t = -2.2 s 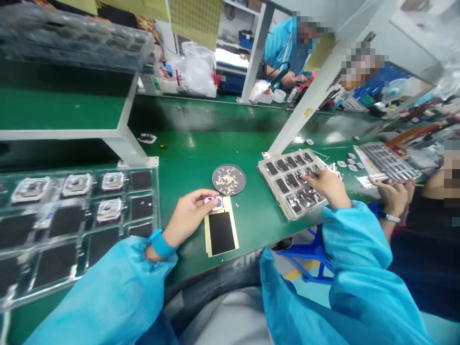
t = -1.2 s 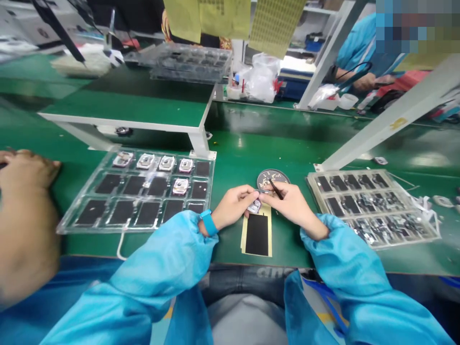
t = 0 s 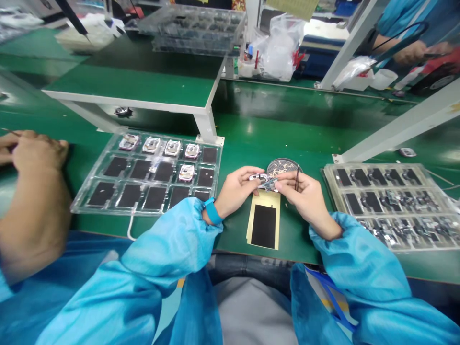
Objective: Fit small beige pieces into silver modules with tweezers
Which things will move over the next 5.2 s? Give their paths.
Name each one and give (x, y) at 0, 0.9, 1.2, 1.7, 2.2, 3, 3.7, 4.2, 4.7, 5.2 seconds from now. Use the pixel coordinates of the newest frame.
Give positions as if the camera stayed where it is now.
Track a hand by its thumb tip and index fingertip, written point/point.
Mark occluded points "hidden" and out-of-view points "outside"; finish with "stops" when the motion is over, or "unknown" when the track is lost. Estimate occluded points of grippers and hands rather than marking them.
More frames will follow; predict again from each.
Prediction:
black tweezers: (297, 178) (292, 183) (293, 181) (294, 179) (294, 178) (288, 179) (290, 179) (285, 186) (280, 188) (288, 180)
silver square module: (259, 179) (262, 184) (267, 181) (270, 181) (270, 180) (272, 180) (272, 181) (267, 181) (269, 186) (277, 175)
left hand: (263, 179)/(264, 174) (260, 170)/(267, 175) (268, 184)/(271, 174) (272, 190)/(270, 172) (272, 190)/(271, 172) (272, 187)/(273, 175) (271, 186)/(272, 179) (264, 186)/(271, 177) (263, 186)/(270, 177) (267, 167)/(273, 162)
right hand: (274, 185)/(276, 179) (270, 189)/(279, 185) (271, 186)/(281, 186) (271, 187)/(283, 185) (271, 188)/(282, 185) (269, 185)/(272, 180) (268, 185)/(274, 184) (274, 186)/(272, 182) (271, 188)/(268, 185) (277, 181)/(276, 179)

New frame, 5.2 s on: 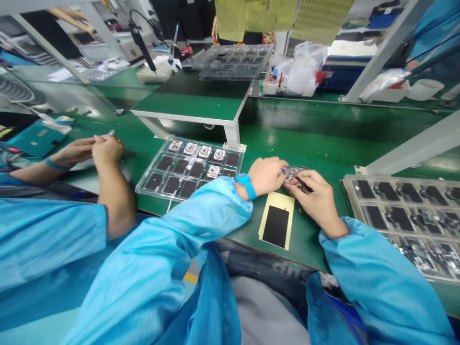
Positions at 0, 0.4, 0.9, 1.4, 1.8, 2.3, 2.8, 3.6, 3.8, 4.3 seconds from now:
black tweezers: (302, 184) (326, 175) (317, 182) (308, 176) (315, 177) (317, 180) (305, 188) (307, 195) (306, 197) (313, 195)
silver square module: (287, 172) (302, 166) (305, 175) (290, 145) (273, 138) stops
silver square module: (219, 154) (219, 154) (219, 154) (219, 154) (219, 154) (219, 154) (226, 153) (278, 208) stops
left hand: (284, 172)/(290, 168) (299, 166)/(304, 163) (296, 176)/(299, 173) (287, 147)/(288, 142) (234, 151)/(235, 152) (223, 159)/(217, 153) (223, 154)/(230, 148) (281, 207)/(288, 201) (280, 209)/(284, 206) (280, 207)/(284, 203)
right hand: (291, 184)/(291, 182) (312, 171)/(309, 170) (300, 179)/(300, 177) (303, 176)/(300, 175) (309, 175)/(305, 179) (311, 175)/(305, 183) (295, 192)/(297, 190) (297, 199)/(299, 197) (296, 200)/(298, 198) (303, 196)/(304, 196)

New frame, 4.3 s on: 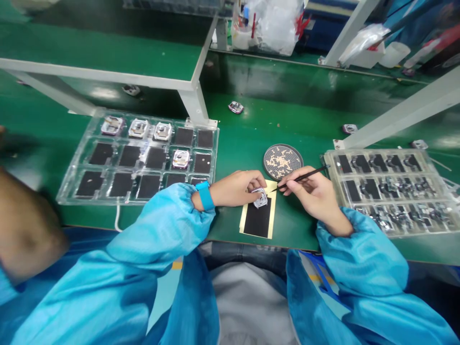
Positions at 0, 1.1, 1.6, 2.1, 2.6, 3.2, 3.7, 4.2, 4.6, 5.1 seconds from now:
black tweezers: (298, 179) (297, 190) (297, 189) (297, 189) (295, 190) (297, 188) (295, 190) (314, 178) (318, 181) (300, 187)
silver square module: (260, 197) (261, 198) (261, 198) (260, 198) (259, 198) (260, 197) (258, 197) (269, 187) (270, 181) (269, 177)
left hand: (263, 196)/(266, 190) (263, 194)/(270, 190) (260, 195)/(270, 190) (262, 195)/(270, 191) (263, 193)/(270, 191) (261, 193)/(270, 191) (257, 195)/(270, 192) (268, 185)/(269, 182) (270, 179)/(269, 175) (267, 178)/(269, 171)
right hand: (287, 182)/(288, 181) (285, 195)/(285, 191) (282, 194)/(282, 191) (281, 196)/(279, 192) (279, 195)/(278, 192) (282, 195)/(281, 191) (280, 199)/(278, 193) (298, 178)/(304, 176) (301, 179)/(308, 177) (281, 192)/(284, 185)

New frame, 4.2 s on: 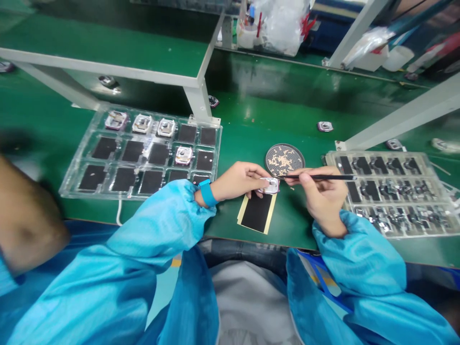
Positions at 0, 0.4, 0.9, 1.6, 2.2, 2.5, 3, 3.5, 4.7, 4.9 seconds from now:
black tweezers: (316, 177) (321, 180) (302, 186) (446, 182) (406, 185) (434, 166) (292, 175) (283, 166) (286, 163) (289, 164)
silver square module: (271, 185) (272, 179) (271, 175) (266, 169) (265, 175) (266, 175) (256, 164) (260, 166) (264, 165) (265, 165)
small dark circuit board: hidden hidden hidden hidden (385, 188) (387, 163) (263, 171) (262, 167) hidden hidden
left hand: (270, 184)/(271, 181) (272, 178)/(271, 174) (270, 176)/(271, 170) (268, 167)/(266, 158) (260, 166)/(269, 166) (262, 167)/(270, 164) (263, 160)/(262, 156) (261, 157)/(266, 156) (269, 175)/(267, 154) (271, 178)/(271, 156)
right hand: (300, 177)/(307, 175) (304, 179)/(311, 177) (283, 190)/(287, 184) (421, 175)/(396, 179) (386, 189)/(398, 185) (389, 168)/(398, 159) (269, 176)/(272, 176) (267, 171)/(268, 177) (271, 168)/(276, 164) (270, 168)/(274, 161)

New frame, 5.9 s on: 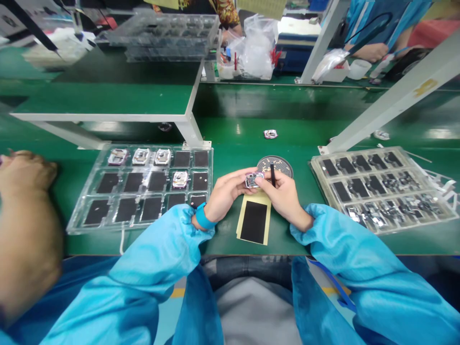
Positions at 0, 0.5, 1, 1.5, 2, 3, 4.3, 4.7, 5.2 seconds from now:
black tweezers: (273, 175) (271, 177) (270, 175) (281, 170) (272, 184) (293, 166) hidden (273, 184) (267, 189)
silver square module: (254, 179) (253, 178) (254, 179) (254, 181) (251, 181) (255, 133) (216, 133) stops
silver square module: (270, 134) (270, 134) (270, 134) (270, 134) (270, 134) hidden (247, 223) (249, 223) (252, 222)
round black dish of beige pieces: (275, 171) (275, 171) (275, 171) (275, 171) (275, 171) (275, 171) (273, 173) (273, 172) (263, 174)
left hand: (249, 175)/(257, 170) (256, 184)/(258, 171) (254, 183)/(258, 175) (253, 183)/(256, 176) (253, 186)/(258, 177) (256, 139)/(251, 132) (256, 223)/(258, 223) (258, 223)/(260, 222) (259, 221)/(262, 220)
right hand: (256, 179)/(258, 179) (254, 181)/(256, 178) (252, 178)/(255, 182) (267, 171)/(265, 173) (259, 186)/(257, 181) (290, 156)/(280, 172) (265, 192)/(271, 161) (267, 186)/(270, 187) (258, 189)/(259, 189)

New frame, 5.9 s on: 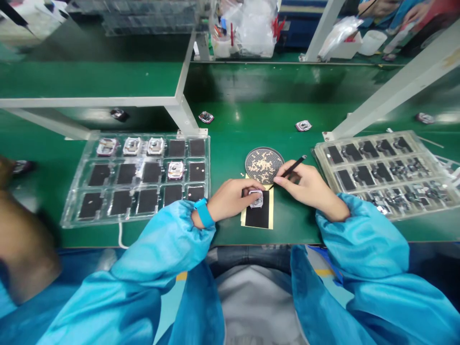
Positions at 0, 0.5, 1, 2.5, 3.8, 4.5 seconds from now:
black tweezers: (290, 172) (291, 172) (291, 183) (288, 183) (304, 174) (297, 181)
silver square module: (256, 198) (256, 198) (255, 198) (254, 197) (253, 186) (260, 178)
left hand: (259, 195)/(265, 191) (257, 194)/(265, 190) (255, 194)/(265, 189) (252, 196)/(263, 189) (253, 176)/(262, 172) (259, 177)/(262, 168)
right hand: (274, 179)/(278, 177) (276, 181)/(280, 178) (274, 192)/(275, 191) (272, 194)/(273, 191) (291, 184)/(294, 180) (271, 187)/(274, 182)

